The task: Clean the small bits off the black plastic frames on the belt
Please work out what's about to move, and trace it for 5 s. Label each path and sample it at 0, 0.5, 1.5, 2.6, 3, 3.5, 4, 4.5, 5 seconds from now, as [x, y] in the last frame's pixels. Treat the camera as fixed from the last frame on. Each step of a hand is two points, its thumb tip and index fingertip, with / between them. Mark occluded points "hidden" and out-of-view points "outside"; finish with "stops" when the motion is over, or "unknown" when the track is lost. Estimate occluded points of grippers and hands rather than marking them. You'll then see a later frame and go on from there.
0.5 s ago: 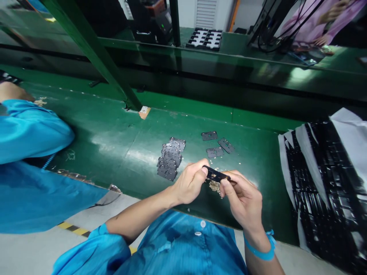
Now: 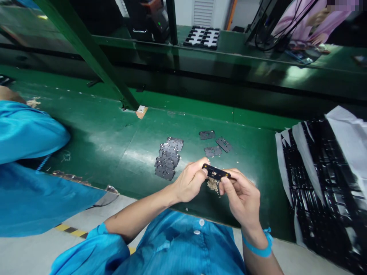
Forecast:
black plastic frame: [216, 173] [220, 169] [223, 170] [221, 170] [223, 174] [222, 176] [221, 177] [220, 179] [222, 184]
left hand: [207, 168]/[203, 176] [211, 166]/[211, 173] [215, 169]/[215, 175] [212, 171]/[215, 174] [214, 172]/[214, 179] [214, 176]/[217, 182] [213, 176]/[214, 183] [213, 176]/[214, 186] [215, 181]/[212, 189]
right hand: [223, 178]/[218, 175] [228, 176]/[224, 166] [231, 173]/[226, 166] [230, 179]/[222, 166] [233, 173]/[228, 170] [230, 175]/[226, 173] [230, 177]/[226, 176] [230, 179]/[224, 179] [233, 182]/[232, 189]

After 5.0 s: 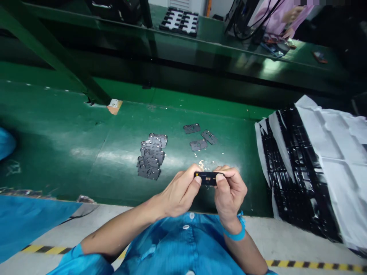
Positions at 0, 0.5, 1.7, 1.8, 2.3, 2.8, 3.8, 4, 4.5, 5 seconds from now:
black plastic frame: [209, 178] [204, 175] [191, 177] [186, 178] [151, 180] [148, 176] stops
black plastic frame: hidden hidden hidden hidden hidden hidden hidden [233, 91] [220, 94] [221, 123]
black plastic frame: hidden hidden hidden hidden hidden hidden hidden [170, 82] [199, 131] [198, 131]
left hand: [202, 176]/[200, 185] [197, 169]/[195, 180] [182, 171]/[181, 188] [177, 174]/[177, 190] [144, 177]/[143, 173] [137, 172]/[136, 168] unknown
right hand: [220, 174]/[219, 181] [214, 172]/[212, 179] [198, 171]/[196, 175] [193, 172]/[192, 176] [159, 182]/[162, 170] [155, 184]/[151, 173] [232, 116]/[230, 114] [224, 94]/[227, 92] [216, 90]/[219, 90] [216, 130]/[218, 129]

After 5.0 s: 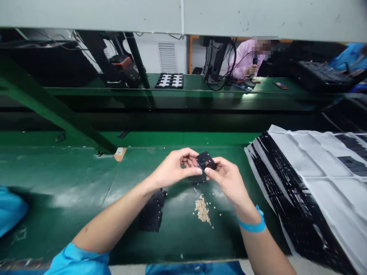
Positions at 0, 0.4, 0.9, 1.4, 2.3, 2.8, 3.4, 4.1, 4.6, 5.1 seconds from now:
black plastic frame: [206, 162] [218, 197] [218, 215] [205, 216] [200, 222] [203, 217] [224, 200] [212, 205] [208, 209] [200, 217]
left hand: [203, 171]/[199, 161] [215, 197]/[211, 200] [218, 216]/[214, 222] [199, 209]/[203, 214] [192, 207]/[202, 215] [196, 209]/[204, 213] [213, 211]/[217, 204] [209, 198]/[212, 194] [202, 197]/[209, 201] [198, 208]/[204, 208]
right hand: [203, 169]/[205, 167] [218, 195]/[216, 188] [224, 209]/[225, 214] [213, 213]/[212, 212] [210, 222]/[206, 216] [212, 217]/[209, 212] [229, 201]/[228, 200] [219, 207]/[218, 204] [216, 213]/[212, 207] [209, 213]/[206, 207]

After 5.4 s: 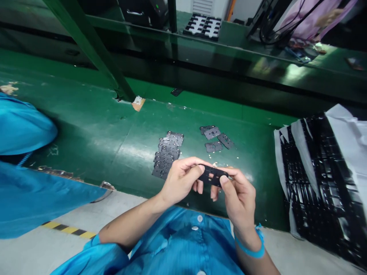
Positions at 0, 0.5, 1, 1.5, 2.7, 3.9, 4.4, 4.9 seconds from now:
black plastic frame: [213, 176] [201, 178] [182, 182] [164, 175] stops
black plastic frame: [177, 92] [177, 92] [177, 92] [177, 92] [213, 88] [250, 179] [241, 170] [232, 166]
left hand: [208, 168]/[214, 171] [196, 172]/[204, 173] [175, 175]/[184, 178] [154, 173]/[158, 166] [205, 94]/[204, 97] [219, 181]/[217, 188] [220, 174]/[217, 181] [214, 163]/[210, 175]
right hand: [222, 176]/[217, 173] [211, 171]/[208, 178] [189, 179]/[187, 185] [167, 180]/[171, 171] [229, 165]/[227, 159] [237, 176]/[227, 178] [232, 176]/[225, 172] [228, 175]/[222, 172]

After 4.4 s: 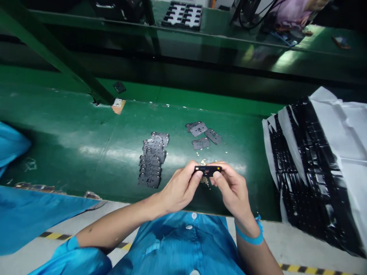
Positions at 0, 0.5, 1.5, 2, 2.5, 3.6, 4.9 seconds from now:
black plastic frame: [208, 170] [203, 168] [208, 167] [231, 158] [217, 162] [201, 171] [194, 173]
left hand: [202, 172]/[199, 180] [195, 162]/[193, 175] [197, 161]/[195, 172] [205, 169]/[206, 172] [209, 162]/[204, 171] [196, 172]/[193, 182] [186, 165]/[186, 178]
right hand: [214, 173]/[208, 170] [211, 173]/[204, 170] [214, 172]/[207, 168] [239, 163]/[233, 163] [223, 164]/[217, 166] [213, 164]/[204, 166] [202, 173]/[198, 167]

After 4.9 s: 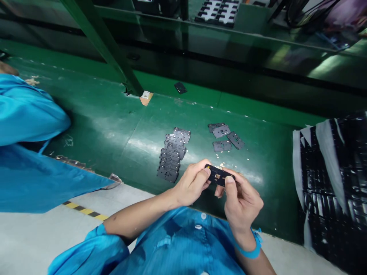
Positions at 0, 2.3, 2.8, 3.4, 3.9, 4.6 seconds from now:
black plastic frame: [220, 176] [176, 116] stops
black plastic frame: [236, 141] [222, 162] [240, 178] [232, 175] [230, 174] [228, 170]
left hand: [212, 166]/[209, 179] [232, 174]/[219, 161] [231, 179]/[222, 167] [223, 177]/[220, 179] [221, 176]/[216, 179] [222, 172]/[218, 174]
right hand: [227, 178]/[223, 171] [225, 168]/[217, 162] [233, 180]/[230, 166] [240, 174]/[229, 175] [237, 176]/[227, 175] [231, 176]/[228, 171]

